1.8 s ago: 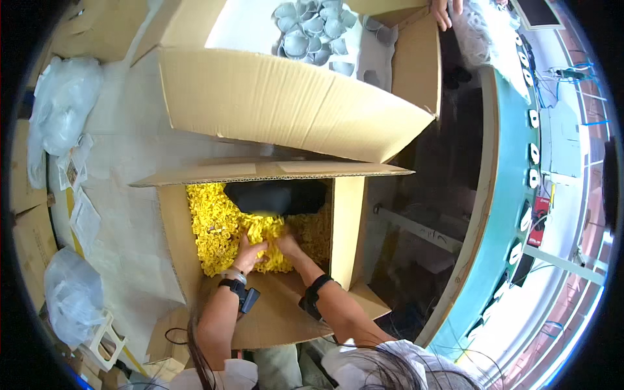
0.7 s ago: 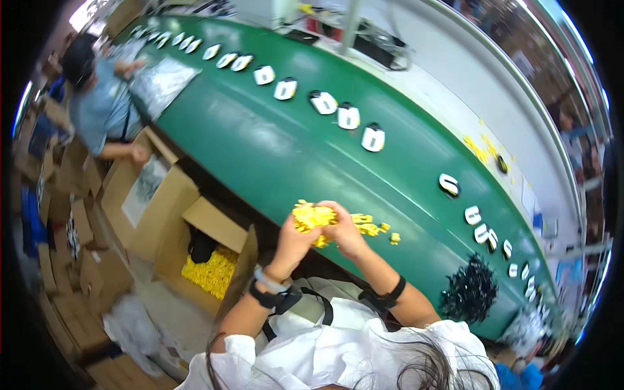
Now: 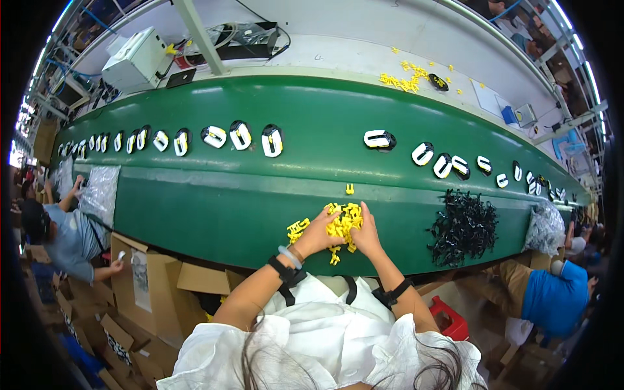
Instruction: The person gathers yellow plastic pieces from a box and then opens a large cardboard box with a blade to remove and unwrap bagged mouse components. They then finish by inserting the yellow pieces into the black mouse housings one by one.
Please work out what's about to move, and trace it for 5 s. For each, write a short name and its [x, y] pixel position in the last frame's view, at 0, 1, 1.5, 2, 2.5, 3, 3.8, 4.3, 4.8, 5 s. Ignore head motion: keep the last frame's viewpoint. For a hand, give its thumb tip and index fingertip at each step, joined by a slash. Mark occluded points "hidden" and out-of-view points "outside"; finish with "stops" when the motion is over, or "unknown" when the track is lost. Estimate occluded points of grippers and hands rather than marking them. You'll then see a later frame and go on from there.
black and white mouse housing: [379, 140] [378, 141] [379, 159] [367, 181] [363, 171] [373, 194] [373, 194] [364, 200] [376, 217] [368, 216]
small yellow plastic piece: hidden [387, 209] [404, 193] [398, 202] [371, 202] [375, 186] hidden hidden [374, 216] [378, 211]
left hand: [343, 242]/[339, 213] [363, 163]/[365, 143] [378, 164]/[375, 151] [353, 188]/[363, 179] [352, 184]/[368, 176] [367, 202]/[378, 190] [359, 214]/[370, 199] [360, 207]/[361, 203] [368, 213]/[379, 206] [362, 212]/[371, 206]
right hand: [354, 229]/[363, 203] [390, 204]/[388, 202] [412, 197]/[411, 190] [398, 206]/[406, 193] [377, 209]/[386, 193] [388, 186]/[385, 173] [361, 203]/[359, 194] [361, 209]/[365, 204] [384, 227]/[383, 212] [375, 224]/[373, 210]

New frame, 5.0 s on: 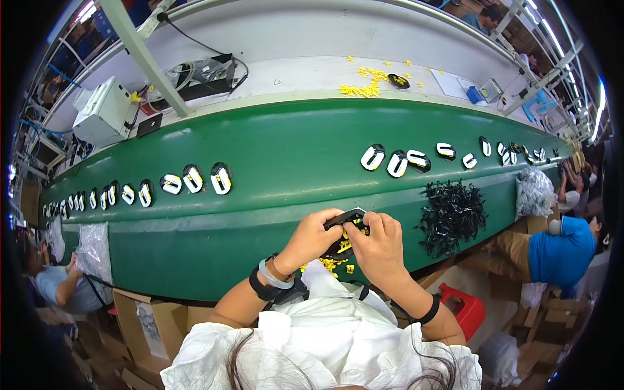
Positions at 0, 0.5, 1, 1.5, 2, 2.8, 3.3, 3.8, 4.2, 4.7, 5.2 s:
black and white mouse housing: [346, 232] [282, 170] [239, 169] [239, 169] [239, 169] [239, 169] [239, 169] hidden hidden hidden hidden
black fabric bag: hidden hidden hidden hidden [220, 338] [220, 338] [220, 338] [200, 303] [222, 316] outside outside
left hand: [341, 227]/[349, 219] [286, 176]/[288, 165] [279, 198]/[263, 177] [310, 280]/[297, 273] [406, 326]/[393, 326] [428, 340]/[418, 343] [417, 347]/[412, 349] [377, 368]/[377, 368] [374, 376]/[375, 376] [374, 318]/[373, 323] [436, 301]/[440, 299]
right hand: [356, 237]/[351, 224] [363, 266]/[369, 255] [365, 249]/[373, 246] [387, 262]/[386, 259] [414, 272]/[404, 270] [402, 268]/[392, 261] [293, 358]/[278, 351] [217, 313]/[206, 308] [222, 308]/[217, 309] outside outside

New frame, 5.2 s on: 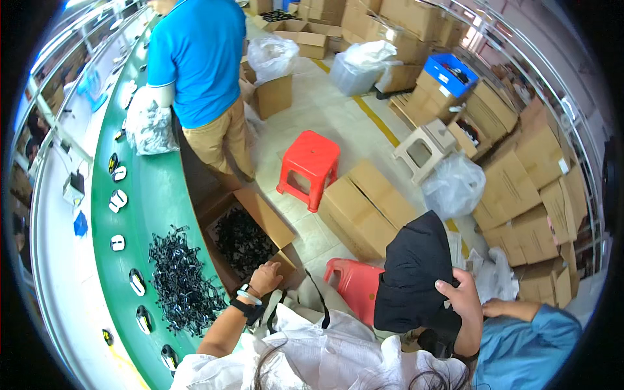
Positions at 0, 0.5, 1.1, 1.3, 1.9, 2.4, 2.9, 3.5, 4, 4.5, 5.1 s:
black fabric bag: [414, 275] [391, 219] [383, 149] [368, 131] [346, 50] [331, 33] [319, 13] [273, 0] outside outside outside
left hand: [281, 279]/[279, 267] [291, 258]/[287, 249] [319, 183]/[319, 178] [316, 165]/[314, 160] [322, 56]/[335, 57] [326, 32]/[327, 36] [313, 9]/[315, 15] [270, 1]/[268, 4] outside/[252, 2] outside/[248, 0] outside
right hand: [437, 284]/[436, 279] [401, 219]/[404, 214] [390, 152]/[392, 149] [375, 134]/[377, 131] [355, 42]/[356, 44] [333, 26]/[333, 29] [321, 12]/[321, 13] outside/[272, 1] outside outside outside

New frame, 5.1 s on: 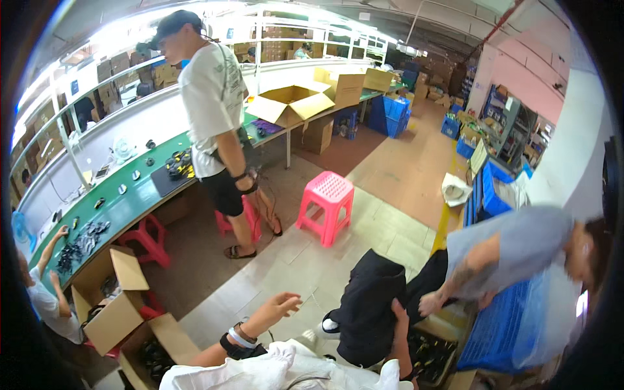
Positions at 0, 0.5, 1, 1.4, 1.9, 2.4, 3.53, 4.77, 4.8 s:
black fabric bag: [371, 307] [384, 194] [382, 141] [406, 124] [399, 102] [387, 107] [319, 125] hidden hidden
left hand: [298, 301]/[302, 300] [384, 190]/[380, 185] [379, 137]/[377, 137] [404, 120]/[403, 123] [396, 100]/[394, 103] [386, 104]/[384, 107] [318, 121]/[315, 122] [377, 125]/[375, 128] [377, 124]/[374, 128]
right hand: [394, 301]/[386, 294] [390, 189]/[390, 191] [383, 138]/[383, 140] [407, 122]/[408, 122] [401, 100]/[400, 101] [387, 103]/[386, 105] [371, 136]/[370, 138] [389, 88]/[388, 89] [388, 86]/[387, 86]

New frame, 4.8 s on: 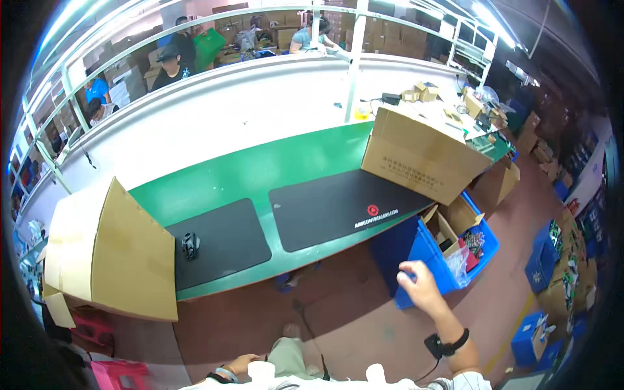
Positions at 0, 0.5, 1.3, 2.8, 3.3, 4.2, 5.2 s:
cardboard box with printed side and yellow pieces: [422, 156] [422, 156] [421, 155] [401, 161] [391, 161] [422, 147] [419, 153]
left hand: [261, 363]/[260, 358] [297, 258]/[294, 259] [416, 142]/[421, 147] [371, 147]/[372, 145] [370, 141]/[373, 134] [391, 167]/[386, 144] [361, 272]/[357, 265]
right hand: [401, 277]/[404, 268] [465, 120]/[468, 116] [437, 165]/[435, 144] [442, 138]/[430, 111] [402, 127]/[398, 126] [441, 157]/[437, 147] [397, 185]/[397, 183]

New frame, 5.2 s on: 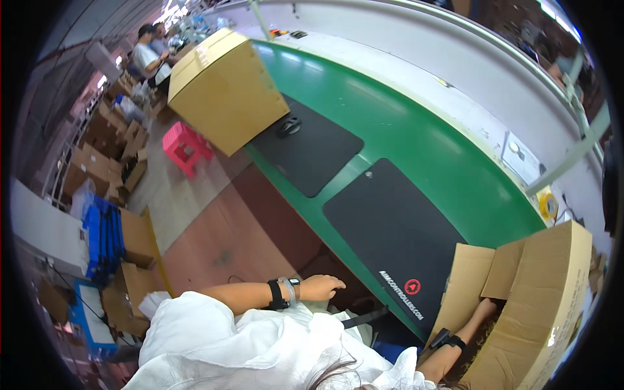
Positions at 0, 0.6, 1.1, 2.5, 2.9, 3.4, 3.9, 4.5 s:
blue plastic stool: hidden [289, 215] hidden [368, 208] [350, 238] [322, 280] [324, 270] hidden
few yellow plastic pieces: hidden hidden hidden hidden [328, 338] [312, 326] [393, 321] hidden
left hand: [334, 292]/[345, 287] [251, 271]/[259, 260] [278, 209]/[290, 193] [369, 190]/[374, 184] [360, 216]/[368, 208] [315, 282]/[331, 272] [297, 282]/[310, 283] [279, 169]/[274, 153]
right hand: [480, 298]/[484, 297] [375, 287]/[379, 279] [341, 253]/[344, 252] [347, 327]/[349, 327] [326, 337]/[328, 336] [312, 325]/[314, 323] [392, 319]/[396, 315] [444, 197]/[450, 186]

